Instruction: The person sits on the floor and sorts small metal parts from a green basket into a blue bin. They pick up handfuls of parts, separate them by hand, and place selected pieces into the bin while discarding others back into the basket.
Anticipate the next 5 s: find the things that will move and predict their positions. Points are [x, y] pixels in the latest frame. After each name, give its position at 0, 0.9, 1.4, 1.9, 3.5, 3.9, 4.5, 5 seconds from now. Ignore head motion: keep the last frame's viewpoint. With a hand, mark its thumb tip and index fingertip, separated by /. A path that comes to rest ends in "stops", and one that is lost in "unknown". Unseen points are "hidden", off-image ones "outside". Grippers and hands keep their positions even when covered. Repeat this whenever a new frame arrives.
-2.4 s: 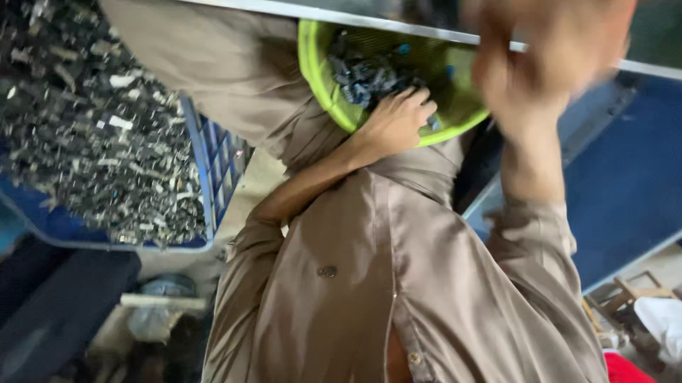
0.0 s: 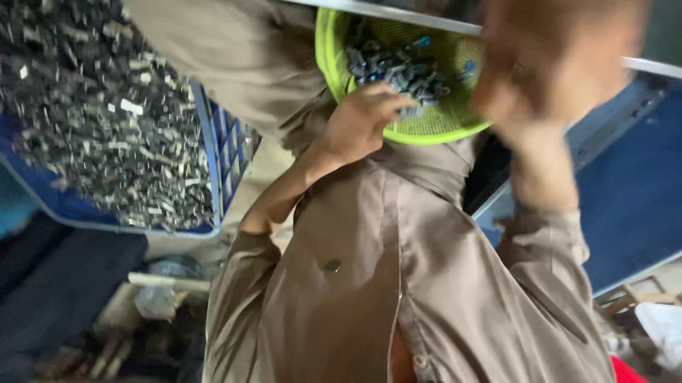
small grey tube with blue cap: hidden hidden hidden hidden hidden hidden [446, 94] [470, 75]
left hand: [397, 120]/[409, 105] [362, 131]/[366, 117] [318, 118]/[347, 113] [335, 111]/[351, 115] [379, 113]/[380, 101] [386, 110]/[383, 104] [433, 97]/[427, 89] [409, 103]/[413, 82]
right hand: [513, 31]/[532, 19] [446, 77]/[463, 70] unknown

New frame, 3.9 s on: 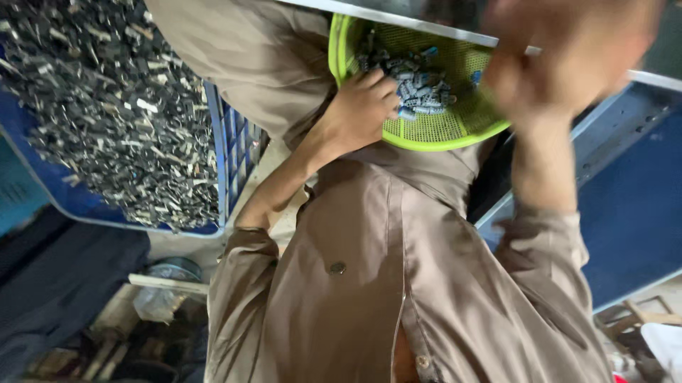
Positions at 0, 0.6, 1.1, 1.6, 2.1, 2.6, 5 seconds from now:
small grey tube with blue cap: hidden [453, 102] [477, 86] outside hidden hidden hidden
small grey tube with blue cap: hidden hidden hidden hidden hidden [426, 101] outside
left hand: [393, 118]/[390, 112] [440, 105]/[434, 97] [417, 110]/[421, 89] [400, 82]/[406, 78] [372, 97]/[384, 108] [407, 105]/[405, 95] outside

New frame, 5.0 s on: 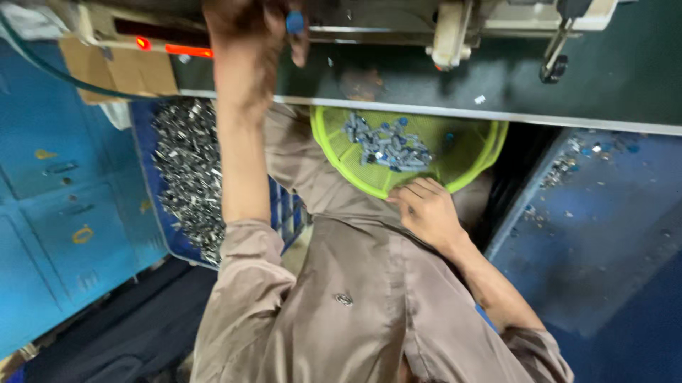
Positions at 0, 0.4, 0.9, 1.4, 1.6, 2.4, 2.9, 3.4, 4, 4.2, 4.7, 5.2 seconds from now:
handful of grey perforated parts: hidden hidden hidden hidden hidden [427, 165] [420, 175] [416, 177] [434, 172] [454, 164] [437, 155] [438, 157]
smaller handful of grey parts: hidden hidden hidden hidden hidden [404, 163] [405, 172] [403, 177] [399, 157] [383, 155] [378, 153] [378, 153]
left hand: [276, 8]/[276, 7] [314, 42]/[291, 30] [270, 62]/[257, 50] [325, 83]/[315, 66] [365, 142]/[378, 126] [385, 161]/[400, 139] [393, 170]/[408, 155] [401, 192]/[395, 171] [403, 144]/[405, 155] [384, 136]/[399, 152] [429, 177]/[427, 164] [306, 186]/[311, 173]
right hand: [400, 199]/[393, 199] [408, 194]/[399, 192] [407, 195]/[400, 192] [429, 175]/[435, 171] [428, 175]/[430, 162] [454, 179]/[456, 144] [429, 187]/[421, 156] [397, 196]/[414, 166] [458, 161]/[429, 159] [478, 142]/[455, 147] [466, 152]/[449, 142] [464, 150]/[452, 139]

